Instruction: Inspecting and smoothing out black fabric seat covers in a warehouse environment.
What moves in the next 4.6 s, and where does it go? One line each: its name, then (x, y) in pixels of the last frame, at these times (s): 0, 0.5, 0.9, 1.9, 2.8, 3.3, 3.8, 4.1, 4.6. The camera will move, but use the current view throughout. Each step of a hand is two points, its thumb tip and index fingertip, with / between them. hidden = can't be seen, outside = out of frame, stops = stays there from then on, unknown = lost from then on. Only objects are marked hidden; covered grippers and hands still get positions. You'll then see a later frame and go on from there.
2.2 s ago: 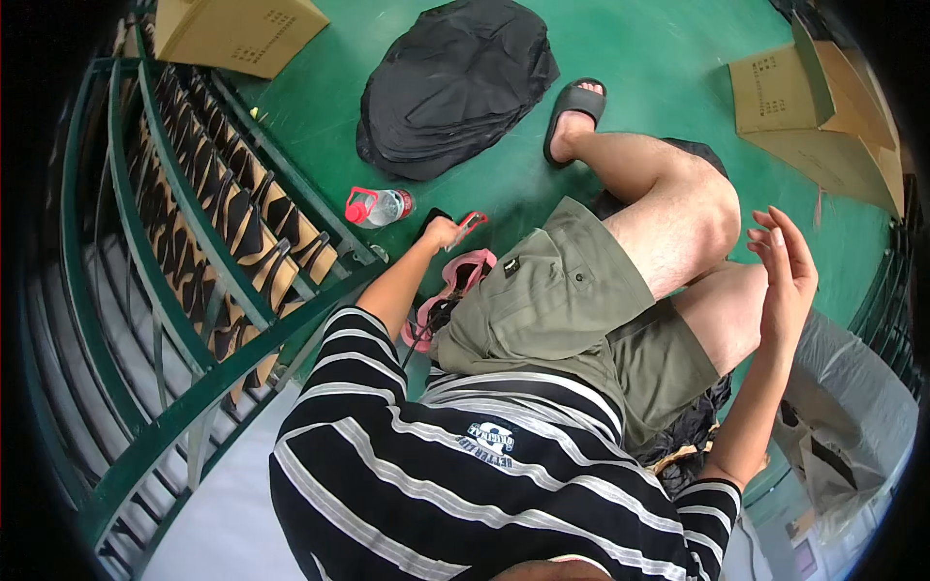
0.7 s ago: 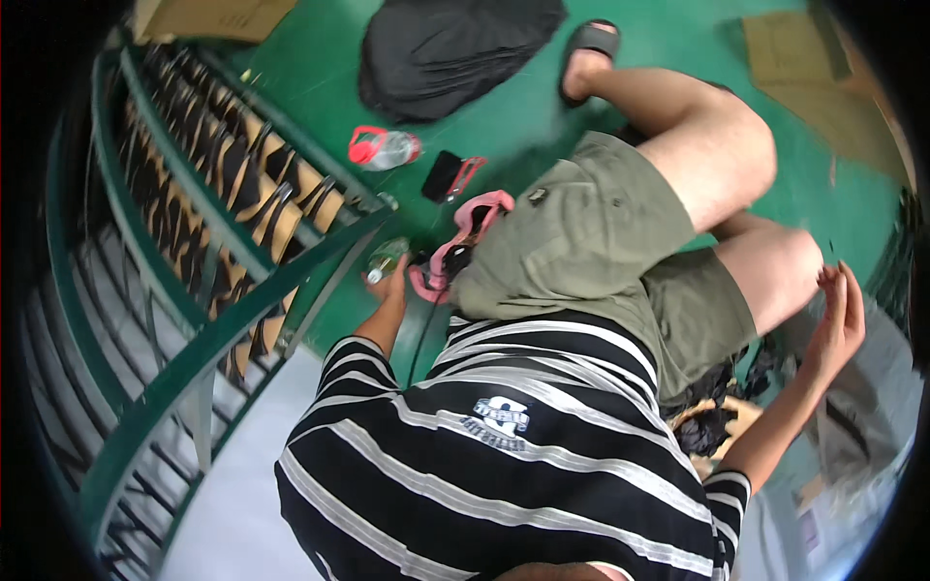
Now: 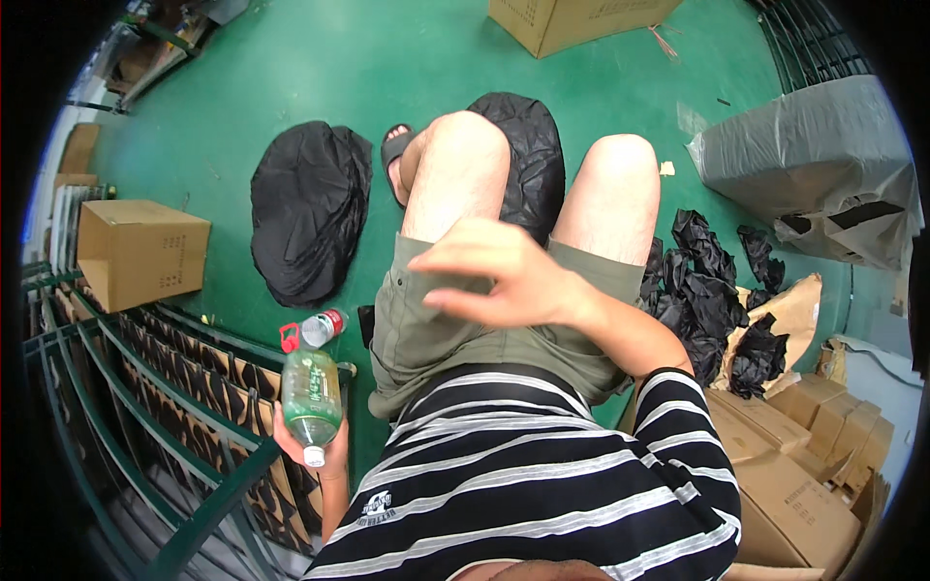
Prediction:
green tea bottle: (311, 395) (486, 187) (566, 230) hidden (805, 499) (526, 373) (375, 236) (333, 261) (344, 261)
white bottle cap: (314, 456) (371, 455) (833, 299) hidden hidden (525, 63) (307, 272) (255, 288) (333, 353)
left hand: (336, 412)/(278, 409) (528, 213)/(533, 81) (573, 354)/(700, 138) unknown
right hand: (438, 300)/(421, 265) (570, 131)/(582, 93) (719, 326)/(758, 372) (522, 92)/(522, 84) (537, 94)/(531, 88) (548, 83)/(539, 34) (381, 262)/(318, 244) (324, 269)/(269, 266) (298, 260)/(286, 218)

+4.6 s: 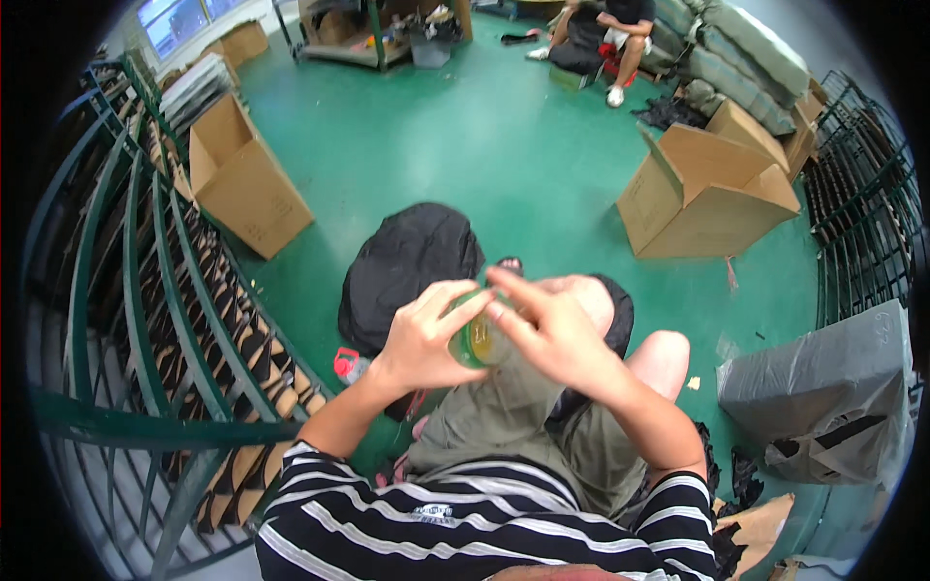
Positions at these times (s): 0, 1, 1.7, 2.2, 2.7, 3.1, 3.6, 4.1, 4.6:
green tea bottle: (478, 331) (383, 438) (378, 439) (378, 439) (378, 439) hidden hidden hidden hidden
white bottle cap: (419, 390) (377, 439) (367, 443) (367, 443) (367, 443) hidden hidden hidden hidden
black fabric seat cover: hidden hidden hidden hidden hidden (677, 448) (677, 448) (691, 436) (653, 431)
left hand: (487, 356)/(490, 295) (388, 451)/(375, 418) (426, 411)/(399, 392) (451, 413)/(449, 412) (469, 371)/(472, 372) (637, 184)/(636, 175) (655, 242)/(656, 237) (625, 271)/(634, 258) (615, 275)/(622, 261)
right hand: (500, 309)/(497, 277) (679, 287)/(686, 289) (672, 292)/(680, 291) (669, 291)/(677, 286) (679, 288)/(686, 282) (713, 370)/(714, 366) (613, 494)/(616, 499) (637, 465)/(641, 468) (604, 459)/(604, 463)

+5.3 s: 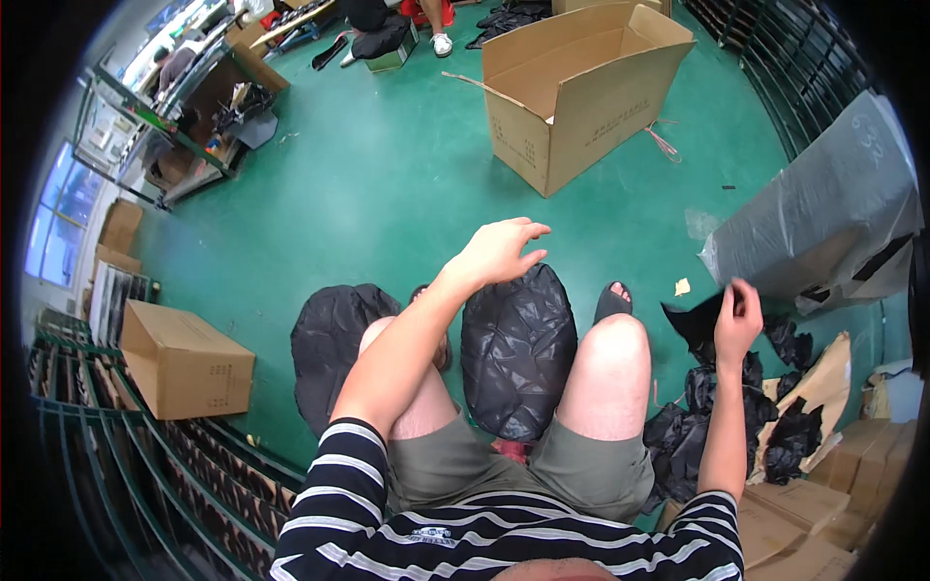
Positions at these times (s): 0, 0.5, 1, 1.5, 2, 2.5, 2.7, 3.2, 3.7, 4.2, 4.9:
black fabric seat cover: (699, 325) (485, 214) (495, 226) (508, 217) (526, 226) (538, 284) (517, 269) (516, 258) (500, 246) (493, 249) (476, 245)
left hand: (541, 257)/(545, 231) (509, 215)/(508, 192) (481, 174)/(510, 182) (442, 165)/(465, 170) (453, 161)/(458, 168) (533, 231)/(531, 234) (506, 191)/(506, 205) (516, 220)/(538, 242) (480, 189)/(518, 202) (479, 187)/(511, 201) (474, 176)/(513, 185)
right hand: (730, 292)/(733, 285) (557, 193)/(546, 163) (543, 190)/(528, 195) (591, 173)/(559, 181) (610, 182)/(571, 183) (567, 248)/(534, 233) (541, 225)/(534, 224) (549, 215)/(551, 230) (548, 216)/(535, 221) (547, 200)/(540, 226) (552, 198)/(544, 202)

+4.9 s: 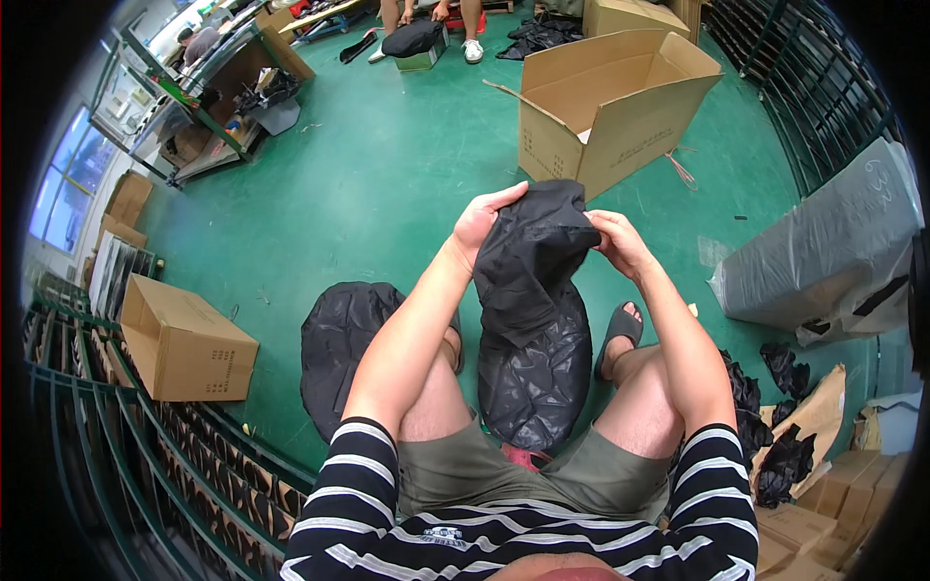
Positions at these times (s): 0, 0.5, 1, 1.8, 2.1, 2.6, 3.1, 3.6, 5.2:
black fabric seat cover: (530, 254) (555, 244) (559, 285) (603, 280) (592, 298) (577, 277) (555, 216) (562, 233) (549, 202)
left hand: (522, 186)/(560, 200) (511, 175)/(536, 194) (542, 214)/(547, 237) (557, 211)/(614, 253) (568, 223)/(607, 258) (555, 206)/(595, 223) (532, 181)/(574, 183) (527, 184)/(575, 189) (556, 208)/(587, 195)
right hand: (588, 216)/(579, 218) (624, 203)/(607, 213) (621, 291)/(584, 279) (658, 227)/(646, 226) (644, 244)/(625, 241) (635, 190)/(625, 195) (602, 198)/(600, 195) (605, 202)/(615, 210) (580, 253)/(584, 188)

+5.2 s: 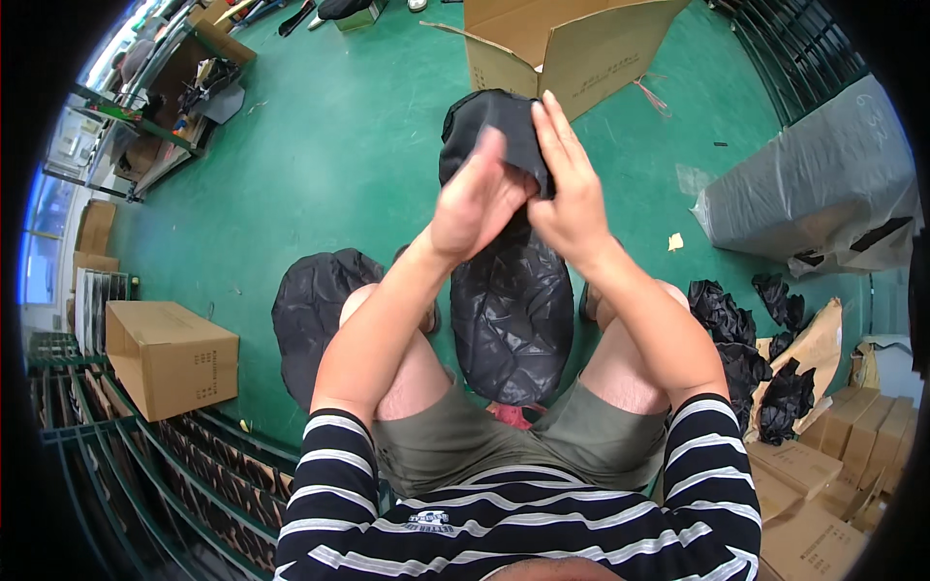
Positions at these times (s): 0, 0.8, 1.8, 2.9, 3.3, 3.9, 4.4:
black fabric seat cover: (491, 134) (496, 210) (526, 210) (518, 200) (528, 197) (528, 218) (537, 210)
left hand: (497, 138)/(536, 120) (494, 140)/(487, 121) (517, 137)/(516, 146) (482, 169)/(502, 156) (497, 152)/(512, 150) (508, 217)/(521, 173) (530, 219)/(536, 171)
right hand: (538, 188)/(533, 113) (580, 142)/(542, 145) (600, 129)/(556, 126) (573, 135)/(553, 142) (573, 180)/(557, 144) (566, 225)/(551, 154) (568, 227)/(556, 157)

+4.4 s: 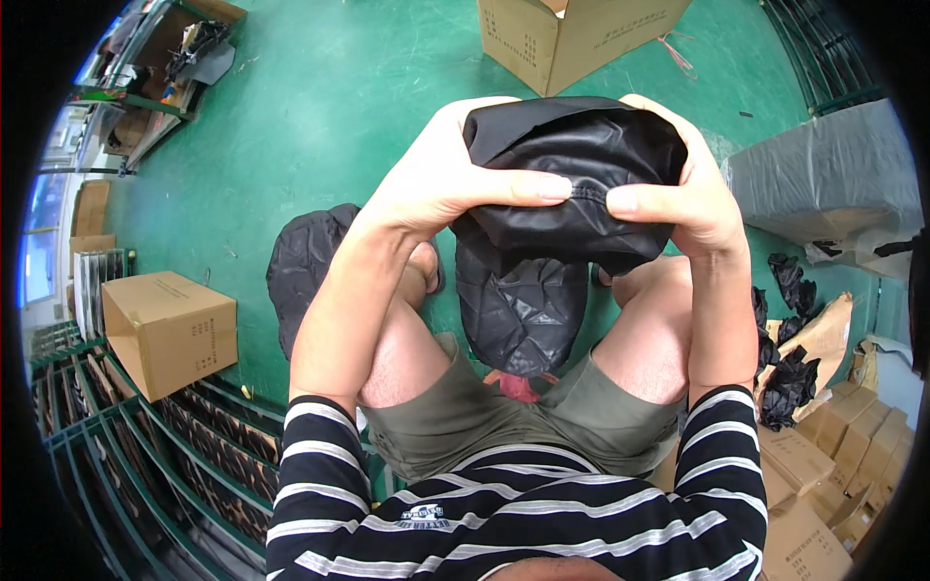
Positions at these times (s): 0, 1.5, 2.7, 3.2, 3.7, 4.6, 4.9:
black fabric seat cover: (570, 183) (569, 203) (564, 190) (561, 184) (564, 161) (415, 78) (465, 90)
left hand: (563, 197)/(568, 132) (553, 241)/(571, 165) (528, 225)/(569, 134) (518, 193)/(552, 136) (526, 113)/(552, 118) (339, 51)/(374, 16) (463, 56)/(521, 50)
right hand: (608, 209)/(594, 116) (601, 251)/(582, 154) (616, 247)/(574, 133) (617, 205)/(580, 105) (625, 76)/(616, 81) (504, 167)/(508, 133) (548, 107)/(551, 113)

